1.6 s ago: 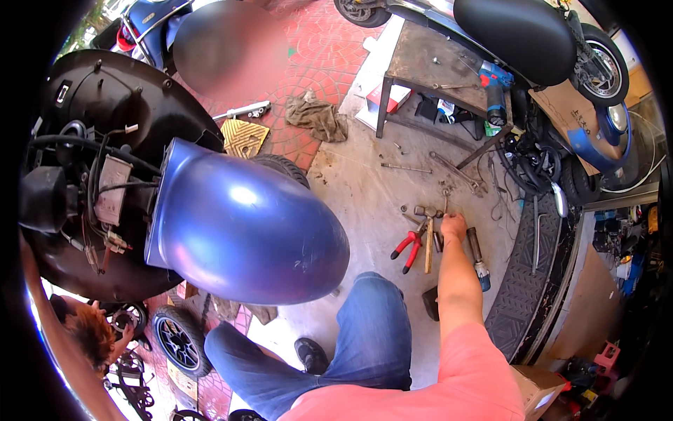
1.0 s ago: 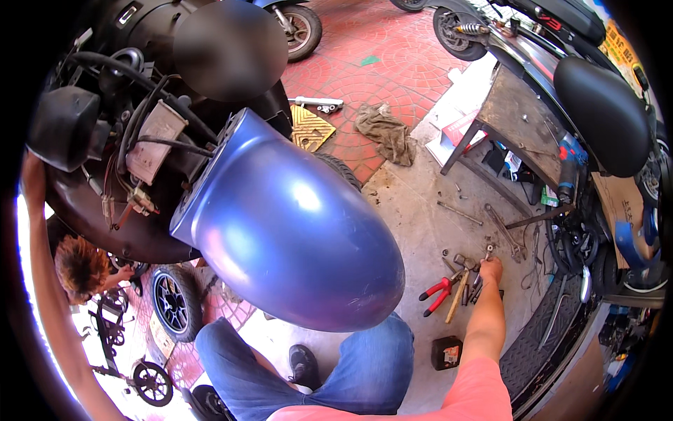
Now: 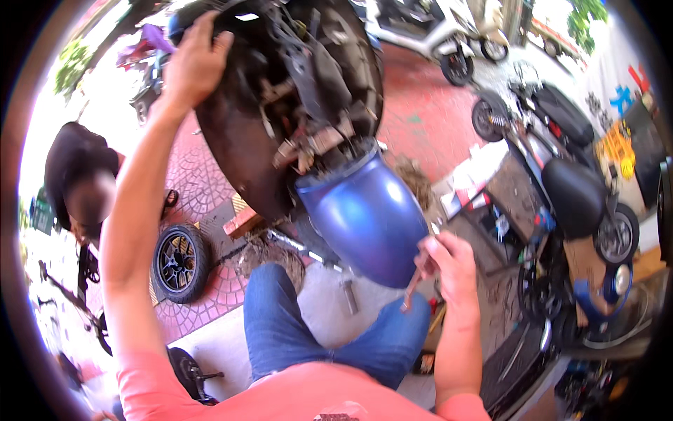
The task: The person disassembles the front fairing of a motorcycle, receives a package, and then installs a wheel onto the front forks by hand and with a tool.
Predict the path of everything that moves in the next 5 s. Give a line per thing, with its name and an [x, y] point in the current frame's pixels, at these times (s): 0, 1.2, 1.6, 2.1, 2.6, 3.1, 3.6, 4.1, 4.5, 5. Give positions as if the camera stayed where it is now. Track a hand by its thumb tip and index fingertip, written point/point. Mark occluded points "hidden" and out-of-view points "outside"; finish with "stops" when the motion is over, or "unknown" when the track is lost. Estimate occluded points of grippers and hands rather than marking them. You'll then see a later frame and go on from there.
silver offset ring wrench: [423, 265] [336, 251] [331, 213] [342, 197] [343, 198] [347, 199] [349, 198] [360, 203] [377, 204] [379, 210]
cordless impact wrench: [427, 363] [440, 367] [443, 374] [447, 370] [441, 372] [443, 367] stops
slim deep socket: [449, 317] [449, 317] [449, 317] [449, 317] [449, 317] [450, 316] [464, 299] [476, 345] [466, 342] [470, 341]
left hand: [223, 29]/[209, 11] [330, 273]/[325, 282] [327, 236]/[323, 251] [330, 220]/[329, 237] [334, 220]/[332, 237] [336, 218]/[337, 235] [340, 218]/[342, 235] [348, 218]/[348, 233] [370, 223]/[369, 237] [374, 227]/[371, 243]
right hand: [433, 241]/[426, 250] [441, 362]/[438, 365] [439, 372]/[446, 373] [442, 366]/[451, 369] [430, 373]/[442, 379] [447, 319]/[452, 319] [460, 305]/[462, 308] [467, 348]/[472, 345] [463, 348]/[471, 346] [468, 346]/[478, 345]

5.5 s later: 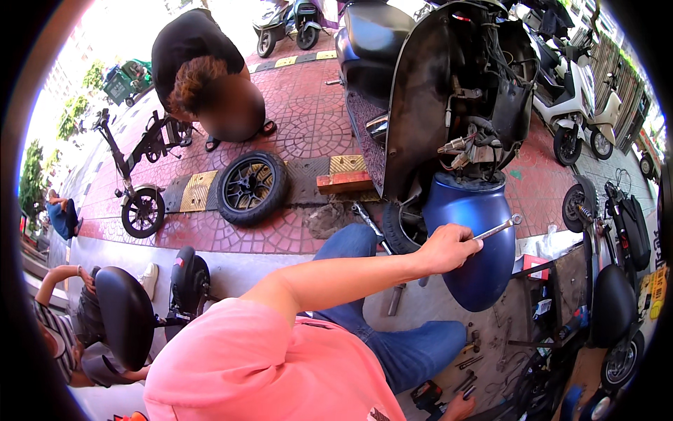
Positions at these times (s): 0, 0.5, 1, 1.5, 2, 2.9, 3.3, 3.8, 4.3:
silver offset ring wrench: [492, 232] [486, 226] [408, 108] [410, 89] [391, 61] [323, 134] [321, 148] [282, 146] [317, 94]
cordless impact wrench: [434, 402] [437, 402] [462, 403] [554, 339] [517, 207] [471, 102] [486, 102] [487, 104] [520, 103]
slim deep socket: [468, 393] [465, 392] [495, 381] [599, 274] [502, 133] [471, 64] [492, 58] [492, 56] [502, 56]
left hand: [481, 244]/[469, 256] [476, 241]/[463, 255] [405, 133]/[392, 161] [400, 109]/[395, 127] [384, 76]/[375, 104] [302, 142]/[278, 187] [301, 157]/[279, 204] [259, 156]/[243, 199] [297, 102]/[274, 143]
right hand: [466, 388]/[472, 394] [437, 392]/[430, 390] [456, 395]/[457, 392] [570, 343]/[580, 322] [523, 207]/[518, 205] [470, 100]/[472, 108] [492, 99]/[486, 112] [495, 96]/[492, 107] [517, 94]/[522, 102]

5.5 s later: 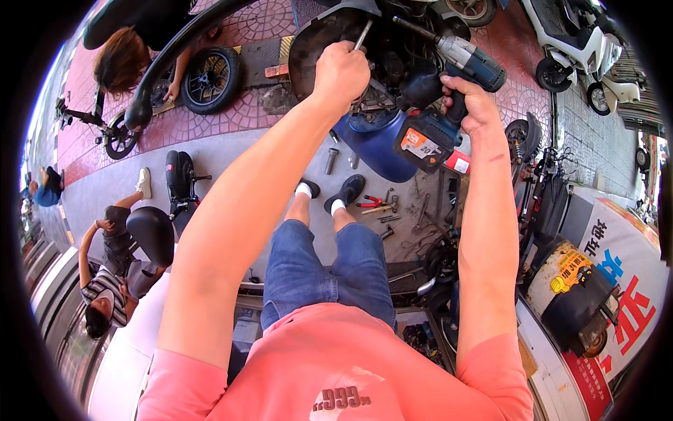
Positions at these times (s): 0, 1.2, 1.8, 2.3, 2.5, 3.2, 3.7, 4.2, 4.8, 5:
left hand: [357, 56]/[364, 59] [349, 38]/[352, 44] [357, 36]/[354, 44] [358, 36]/[358, 46] [358, 36]/[358, 44] [354, 37]/[356, 47] [358, 44]/[355, 48] [359, 53]/[359, 56] [364, 49]/[363, 53] [365, 47]/[364, 53]
right hand: [444, 77]/[445, 80] [436, 82]/[436, 79] [437, 84]/[438, 81] stops

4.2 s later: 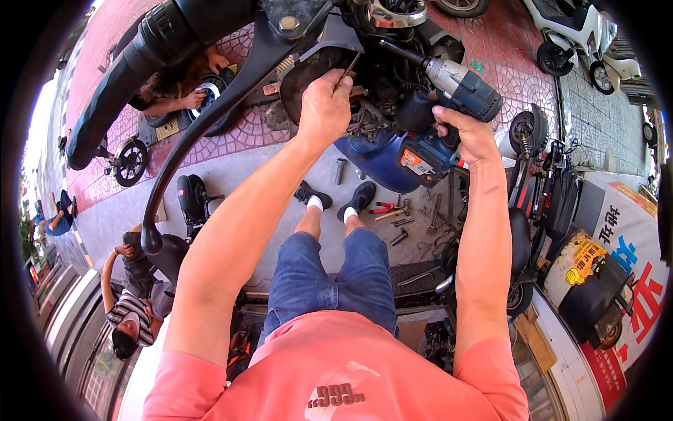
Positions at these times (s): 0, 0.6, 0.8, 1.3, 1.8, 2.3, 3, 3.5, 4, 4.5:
left hand: [349, 78]/[350, 79] [352, 76]/[353, 78] [353, 73]/[353, 78] [352, 69]/[351, 75] [350, 63]/[347, 69] [356, 71]/[348, 82] [354, 67]/[347, 78] [355, 68]/[346, 79] [357, 71]/[349, 83] [354, 74]/[348, 89]
right hand: [436, 110]/[437, 94] [436, 107]/[437, 98] [435, 106]/[437, 103] [435, 102]/[440, 101] [435, 102]/[431, 93] [432, 109]/[436, 108] [432, 105]/[437, 105] [431, 106]/[430, 99] [433, 108]/[431, 104] [432, 112]/[432, 108]

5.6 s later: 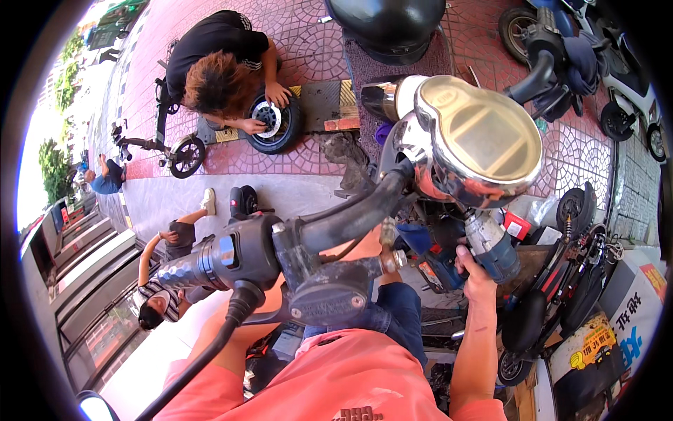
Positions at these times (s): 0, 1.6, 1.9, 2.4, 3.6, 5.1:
silver offset ring wrench: hidden [378, 184] [401, 168] [432, 197] [450, 274] [393, 236]
cordless impact wrench: [471, 253] [465, 246] [468, 247] [472, 245] [433, 355] [416, 324]
slim deep socket: hidden [444, 169] [453, 167] [463, 161] [462, 290] hidden
left hand: [383, 214]/[381, 206] [387, 187]/[381, 192] [399, 181]/[390, 182] [425, 225]/[432, 227] [463, 289]/[458, 292] [388, 239]/[386, 237]
right hand: [458, 248]/[461, 240] [459, 224]/[463, 220] [465, 217]/[468, 215] [472, 214]/[473, 214] [418, 350]/[439, 324] [426, 327]/[425, 325]

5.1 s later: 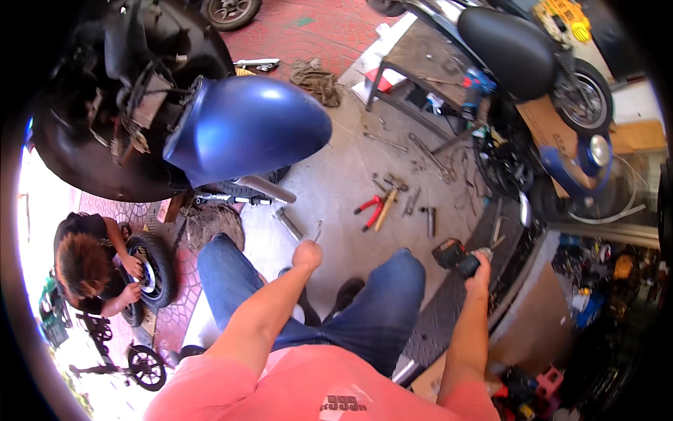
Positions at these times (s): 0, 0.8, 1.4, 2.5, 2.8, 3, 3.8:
cordless impact wrench: [463, 260] [435, 252] hidden hidden hidden hidden hidden
blue front fender: [247, 128] [247, 128] [247, 128] [247, 128] [247, 128] [247, 128] [233, 159]
right hand: [477, 248]/[476, 249] [478, 176]/[489, 172] [112, 78]/[134, 21] [113, 57]/[129, 20] [98, 60]/[124, 17] [171, 36]/[192, 30] [252, 148]/[277, 119]

